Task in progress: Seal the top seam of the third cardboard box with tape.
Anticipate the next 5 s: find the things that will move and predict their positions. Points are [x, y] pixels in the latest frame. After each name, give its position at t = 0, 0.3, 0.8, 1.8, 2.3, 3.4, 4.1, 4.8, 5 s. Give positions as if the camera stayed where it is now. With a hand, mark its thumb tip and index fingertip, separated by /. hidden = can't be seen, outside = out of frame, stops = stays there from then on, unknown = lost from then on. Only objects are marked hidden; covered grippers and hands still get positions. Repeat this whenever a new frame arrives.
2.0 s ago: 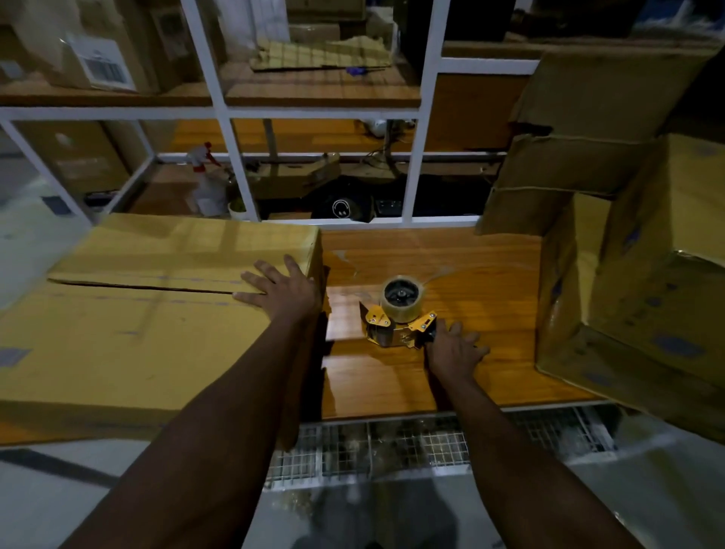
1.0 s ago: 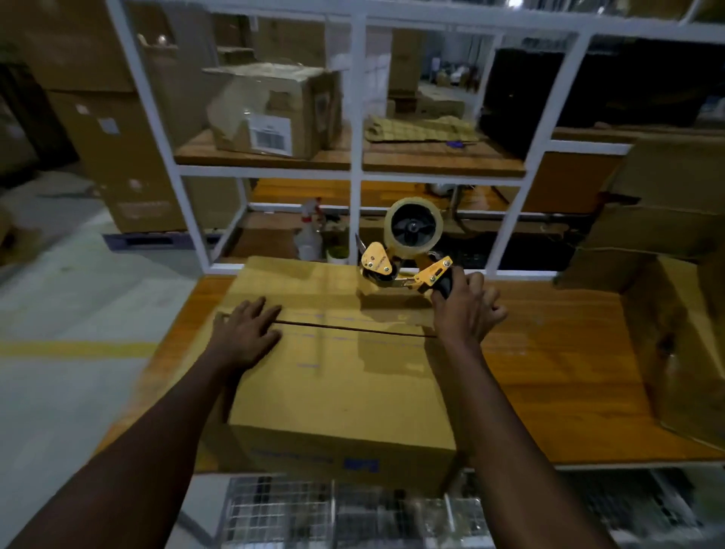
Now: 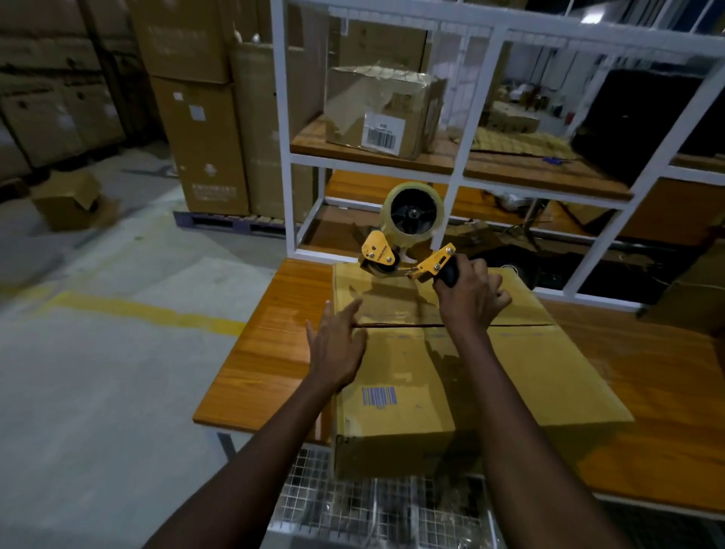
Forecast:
yellow tape dispenser with tape roll: [409, 238] [404, 226] [404, 216] [398, 242] [404, 256] [394, 296] stops
left hand: [365, 323]/[363, 297] [347, 265]/[353, 242] [359, 275]/[376, 277] [356, 291]/[357, 293] [324, 311]/[327, 309] [336, 329]/[335, 336] [336, 339]/[316, 333] [352, 345]/[338, 317] [355, 340]/[331, 298]
right hand: [439, 279]/[454, 262] [433, 268]/[448, 251] [429, 260]/[448, 241] [425, 281]/[435, 266] [434, 287]/[442, 277] [424, 308]/[425, 296] [423, 311]/[426, 300] stops

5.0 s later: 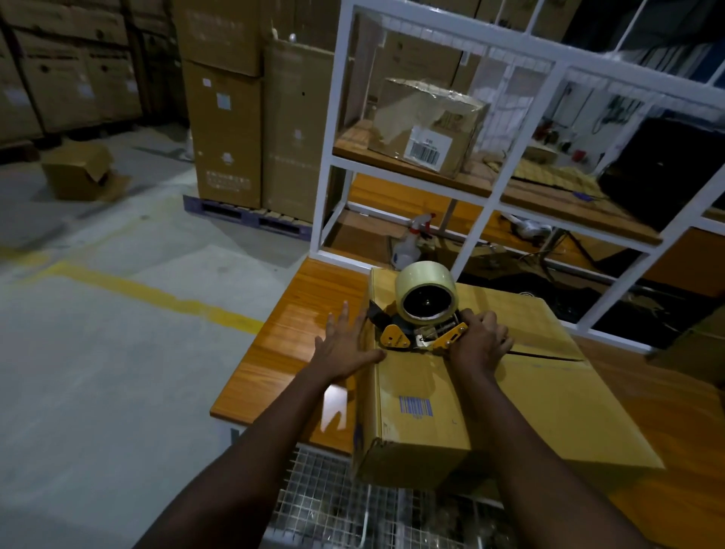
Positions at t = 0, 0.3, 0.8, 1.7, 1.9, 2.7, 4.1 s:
yellow tape dispenser with tape roll: [424, 315] [426, 314] [472, 324] [517, 334] [546, 337] [577, 347] [559, 347]
cardboard box with blue logo: [485, 385] [485, 385] [485, 385] [474, 385] [481, 386] [479, 382] [435, 379]
left hand: [386, 351]/[364, 305] [385, 351]/[370, 305] [384, 345]/[378, 316] [428, 357]/[406, 320] [437, 357]/[407, 321] [510, 374]/[487, 338] [475, 370]/[442, 333]
right hand: [460, 332]/[458, 323] [464, 334]/[460, 325] [505, 337]/[508, 334] [562, 352]/[562, 341] [585, 357]/[584, 348] [612, 369]/[611, 360] [592, 378]/[592, 360]

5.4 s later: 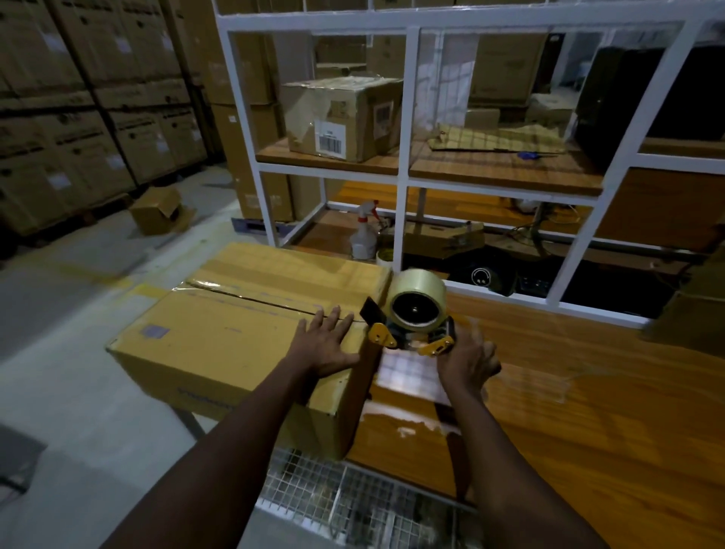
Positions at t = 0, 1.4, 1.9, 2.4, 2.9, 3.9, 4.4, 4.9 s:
yellow tape dispenser with tape roll: [413, 319] [410, 363] [408, 348] [408, 365] [443, 337] [298, 269] [282, 261] [303, 269]
cardboard box with blue logo: [261, 337] [257, 335] [257, 335] [257, 335] [257, 335] [245, 336] [288, 328] [306, 332]
left hand: [362, 354]/[349, 311] [370, 353]/[358, 311] [368, 353]/[359, 312] [369, 348]/[356, 311] [372, 358]/[361, 333] [193, 310]/[206, 282] [224, 328]/[235, 323] [232, 347]/[249, 304]
right hand: [446, 351]/[449, 335] [413, 401]/[420, 396] [428, 381]/[434, 371] [399, 401]/[407, 400] [466, 371]/[469, 373] [327, 293]/[325, 287] [310, 287]/[308, 279] [330, 294]/[330, 293]

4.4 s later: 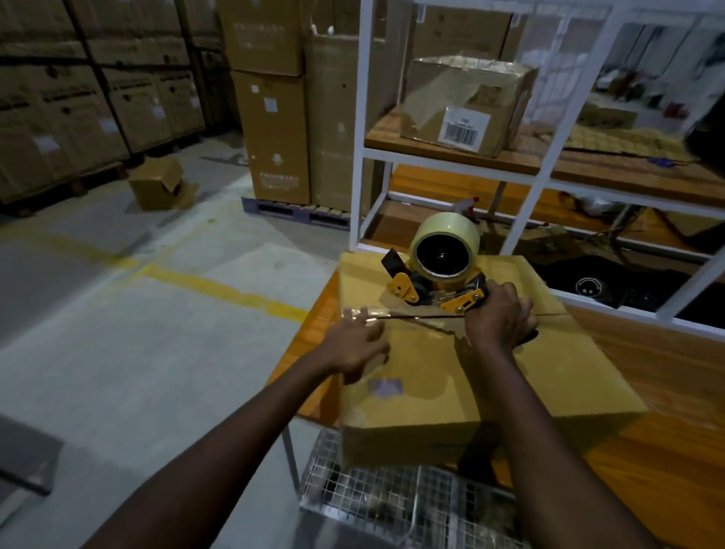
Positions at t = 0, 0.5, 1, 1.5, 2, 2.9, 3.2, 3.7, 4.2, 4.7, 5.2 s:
yellow tape dispenser with tape roll: [442, 271] [473, 282] [543, 308] [635, 333] [602, 325] [592, 295] [587, 290] [570, 296] [573, 295] [559, 338] [541, 369]
cardboard box with blue logo: [470, 351] [485, 356] [531, 377] [576, 384] [568, 367] stops
left hand: [389, 348]/[380, 337] [390, 367]/[401, 318] [529, 441]/[491, 383] [567, 453]/[556, 391] [548, 434]/[533, 368] [495, 346]/[484, 317] [502, 340]/[511, 340] [486, 336]/[512, 352] [510, 345]/[520, 356] [460, 377]/[463, 379] [448, 399]/[450, 403]
right hand: [483, 303]/[478, 293] [514, 313]/[512, 312] [594, 343]/[593, 339] [697, 370]/[691, 368] [656, 364]/[655, 359] [644, 334]/[645, 333] [631, 333]/[632, 326] [609, 343]/[609, 337] [605, 342]/[606, 343] [596, 376]/[600, 364] [595, 400]/[590, 389]

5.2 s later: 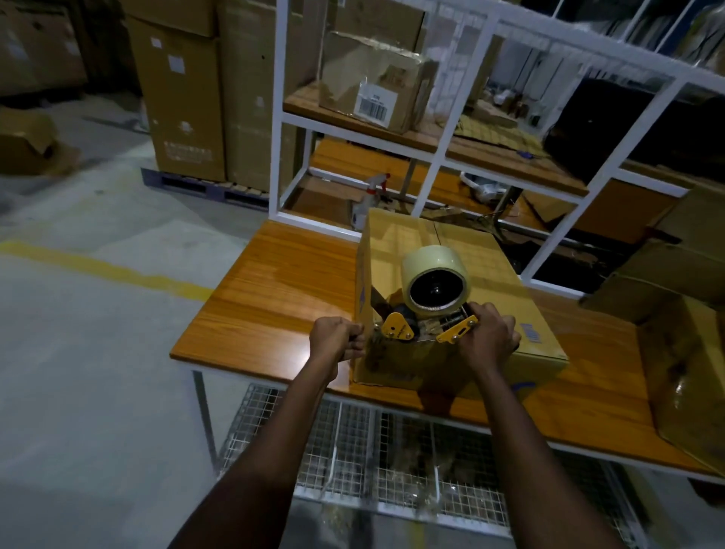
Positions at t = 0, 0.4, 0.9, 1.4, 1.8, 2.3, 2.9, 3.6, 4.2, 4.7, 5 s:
yellow tape dispenser with tape roll: [431, 301] [429, 297] [427, 303] [430, 305] [427, 304] [424, 305] [466, 318] [514, 327] [544, 340] [506, 336] [542, 346]
cardboard box with blue logo: [451, 306] [451, 306] [451, 306] [451, 306] [451, 306] [451, 306] [460, 308] [462, 309] [453, 314] [417, 311] [417, 311]
left hand: [357, 331]/[359, 333] [353, 329]/[356, 331] [371, 332]/[356, 340] [369, 375]/[366, 337] [378, 363]/[363, 331] [389, 349]/[370, 301] [411, 365]/[397, 320] [480, 366]/[442, 319] [468, 383]/[437, 333] [490, 394]/[454, 342] [482, 397]/[454, 345]
right hand: [467, 320]/[464, 313] [467, 319]/[464, 308] [462, 324]/[463, 314] [461, 325]/[463, 318] [464, 326]/[462, 316] [459, 322]/[462, 318] [509, 340]/[511, 329] [557, 343]/[559, 339] [583, 364]/[581, 353] [549, 362]/[547, 346] [576, 374]/[577, 356]

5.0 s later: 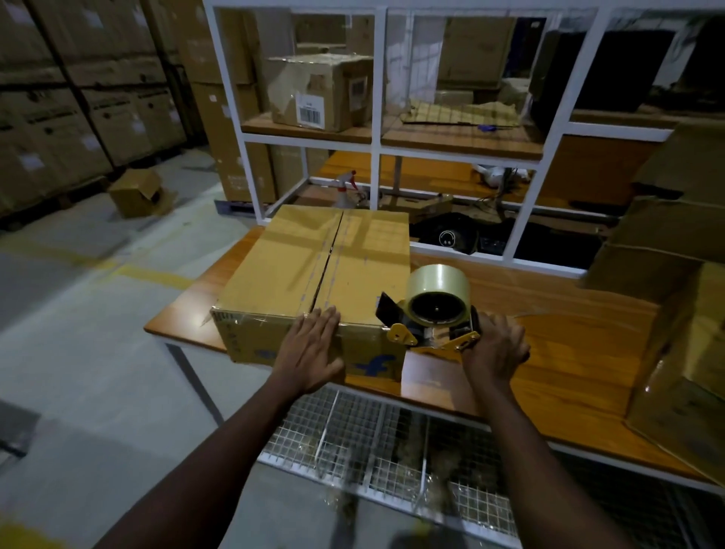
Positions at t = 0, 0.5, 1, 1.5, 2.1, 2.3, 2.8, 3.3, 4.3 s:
yellow tape dispenser with tape roll: [435, 315] [446, 320] [452, 341] [450, 366] [442, 282] [386, 259] [314, 258] [306, 254] [339, 225]
left hand: [342, 357]/[334, 313] [377, 354]/[367, 311] [382, 357]/[370, 311] [383, 355]/[369, 309] [335, 331]/[329, 298] [260, 318]/[253, 289] [252, 348]/[214, 316] [234, 311]/[242, 315] [240, 322]/[227, 293]
right hand: [471, 343]/[473, 324] [484, 349]/[484, 329] [475, 366]/[478, 360] [464, 408]/[471, 398] [467, 313]/[469, 314] [416, 282]/[417, 286] [342, 276]/[345, 276] [334, 277]/[337, 269] [364, 253]/[367, 252]

